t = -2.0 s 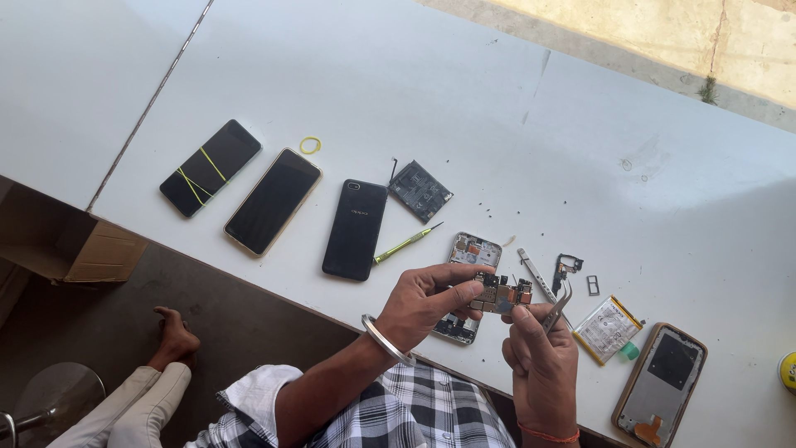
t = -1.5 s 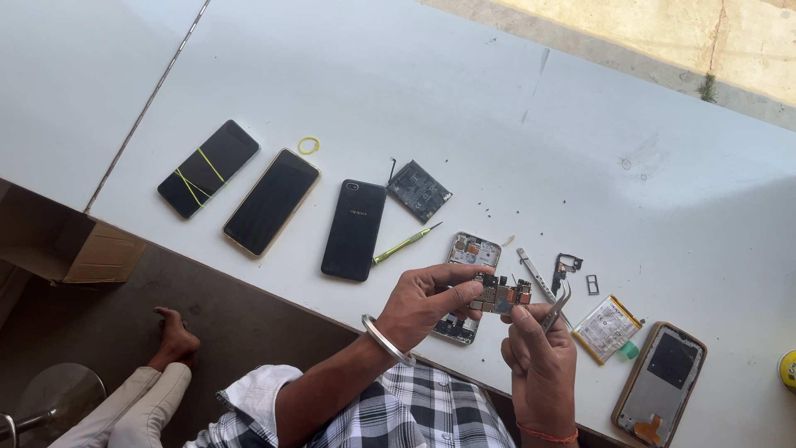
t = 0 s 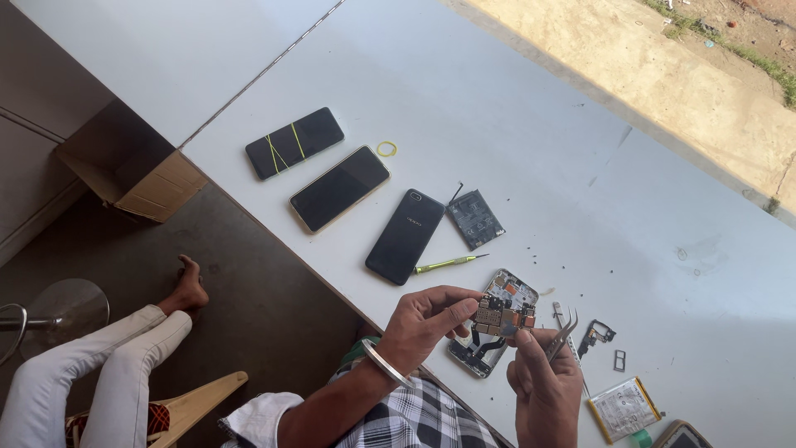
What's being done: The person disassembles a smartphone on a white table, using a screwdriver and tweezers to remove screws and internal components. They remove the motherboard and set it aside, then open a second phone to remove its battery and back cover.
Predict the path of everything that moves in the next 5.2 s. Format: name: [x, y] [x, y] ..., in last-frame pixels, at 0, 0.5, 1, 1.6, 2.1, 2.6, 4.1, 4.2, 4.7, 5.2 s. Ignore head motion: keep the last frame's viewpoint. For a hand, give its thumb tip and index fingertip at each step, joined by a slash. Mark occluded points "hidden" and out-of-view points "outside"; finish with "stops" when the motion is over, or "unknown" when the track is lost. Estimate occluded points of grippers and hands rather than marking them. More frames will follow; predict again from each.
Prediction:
phone motherboard: [504, 319] [504, 323] [508, 333] [508, 335] [503, 337] [501, 336] [506, 340] [506, 340] [508, 341] [512, 338]
curved metal tweezers: [560, 339] [558, 349] [562, 368] [559, 373] [557, 374] [554, 378] [556, 382] [556, 383] [559, 382] [562, 378]
left hand: [469, 306]/[480, 299] [475, 307]/[487, 298] [481, 311]/[493, 306] [484, 310]/[493, 311] [480, 314]/[487, 313] [477, 313]/[483, 312] [482, 313]/[488, 316] [483, 314]/[489, 316] [484, 315]/[491, 319] [488, 313]/[496, 316]
right hand: [525, 336]/[519, 338] [524, 343]/[518, 346] [525, 354]/[523, 355] [524, 358]/[525, 357] [519, 358]/[522, 358] [514, 358]/[519, 360] [520, 360]/[522, 362] [520, 359]/[522, 361] [525, 362]/[527, 364] [530, 358]/[529, 360]

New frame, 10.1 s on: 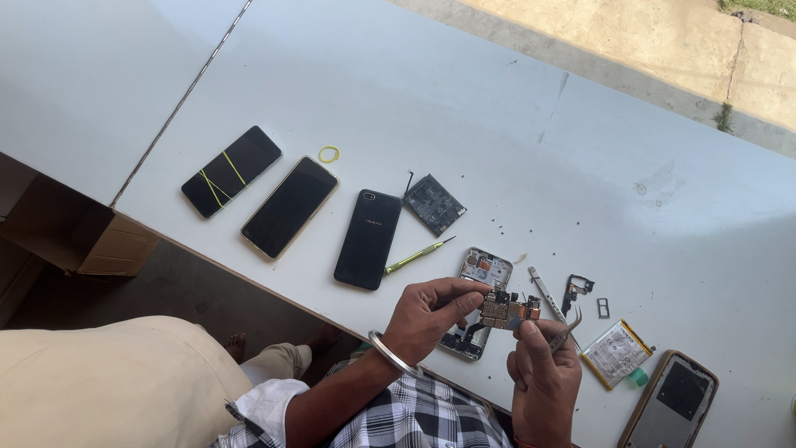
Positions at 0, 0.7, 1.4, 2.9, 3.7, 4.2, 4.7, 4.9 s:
curved metal tweezers: [561, 336] [556, 353] [555, 360] [556, 349] [562, 345] stops

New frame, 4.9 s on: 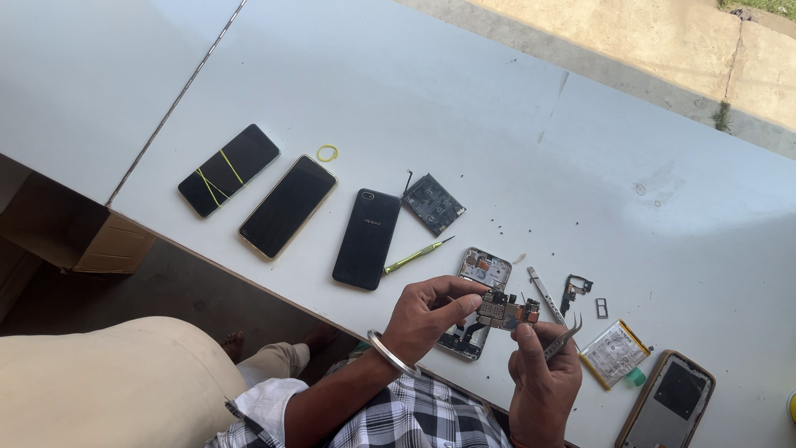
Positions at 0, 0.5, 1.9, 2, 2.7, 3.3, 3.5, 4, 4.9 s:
phone motherboard: [507, 311] [506, 314] [508, 318] [507, 318] [505, 319] [504, 310] [506, 311] [490, 313] [488, 322]
curved metal tweezers: [560, 342] [556, 340] [550, 342] [550, 342] [545, 341] [543, 334] [544, 334] [534, 342] [532, 335]
left hand: [476, 300]/[484, 293] [475, 299]/[484, 293] [478, 317]/[488, 296] [475, 316]/[485, 295] [472, 311]/[482, 297] [475, 306]/[484, 282] [472, 305]/[484, 289] [475, 309]/[479, 287] [475, 318]/[488, 304]
right hand: [526, 330]/[528, 327] [524, 332]/[528, 337] [524, 334]/[523, 345] [522, 333]/[523, 346] [516, 335]/[517, 347] [521, 329]/[520, 341] [520, 329]/[521, 341] [506, 334]/[501, 343] [505, 331]/[506, 317]

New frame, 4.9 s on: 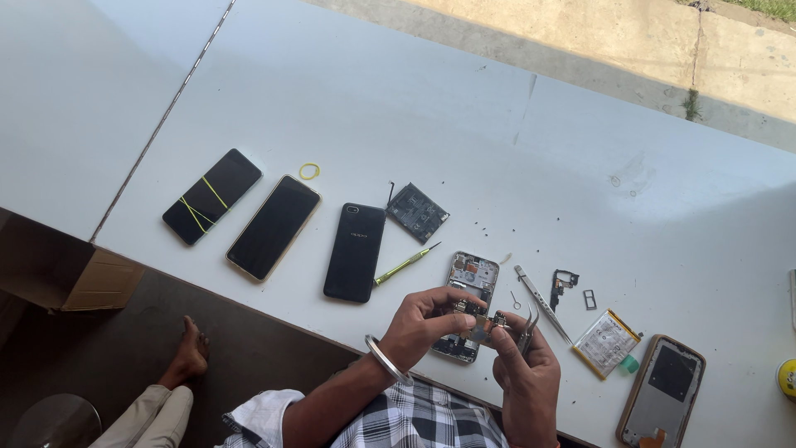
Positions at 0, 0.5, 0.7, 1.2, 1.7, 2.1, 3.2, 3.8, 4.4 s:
phone motherboard: [481, 324] [482, 324] [482, 323] [533, 284] [533, 239] [534, 241] [534, 241] [543, 245] [723, 352]
curved metal tweezers: [526, 332] [528, 333] [529, 333] [586, 309] [550, 265] [506, 314] [514, 309] [567, 248] [763, 377]
open phone chassis with flex cables: [465, 307] [465, 307] [465, 307] [465, 307] [464, 308] [457, 303] [464, 311] [464, 306] [442, 286]
left hand: [468, 321]/[480, 305] [470, 322]/[483, 306] [471, 321]/[484, 304] [438, 310]/[438, 285] [449, 360]/[446, 333] [452, 354]/[452, 351] [439, 371]/[441, 335] [445, 354]/[440, 343] [398, 301]/[382, 273]
right hand: [499, 331]/[500, 317] [500, 333]/[501, 322] [495, 337]/[502, 319] [548, 302]/[561, 295] [540, 266]/[549, 249] [481, 313]/[499, 277] [484, 312]/[496, 308] [533, 255]/[552, 254] [733, 352]/[750, 354]

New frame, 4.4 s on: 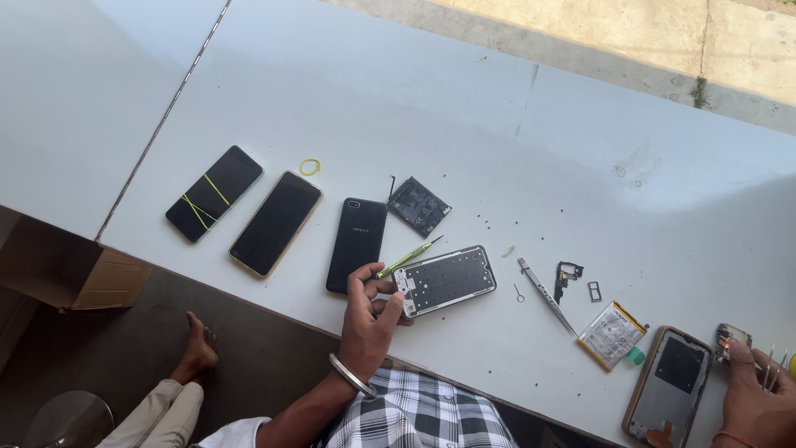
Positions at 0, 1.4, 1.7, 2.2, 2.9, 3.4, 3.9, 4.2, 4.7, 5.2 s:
curved metal tweezers: [774, 368] [526, 283] [532, 306] [518, 311] [540, 336] [559, 339] [558, 339] [561, 343] [582, 359] [602, 327]
open phone chassis with flex cables: [445, 280] [358, 232] stops
phone back cover in rainbow GOOD case: [667, 388] [462, 300] [462, 299] [464, 303] [497, 313] [484, 324] [481, 327] [482, 333] [489, 354] [536, 396]
left hand: [401, 295]/[385, 268] [360, 269]/[358, 228] [399, 292]/[403, 256] [450, 301]/[447, 249] [499, 331]/[469, 258] [452, 279]/[511, 305] [452, 283]/[511, 314] [449, 293]/[505, 313] [454, 307]/[501, 330] [508, 367]/[513, 372]
right hand: [743, 343]/[761, 346] [487, 281]/[529, 271] [537, 309]/[518, 308] [473, 317]/[496, 297] [501, 321]/[514, 312] [504, 321]/[539, 295] [504, 322]/[545, 287] [503, 332]/[550, 294] [526, 343]/[571, 318] [578, 319]/[551, 313]

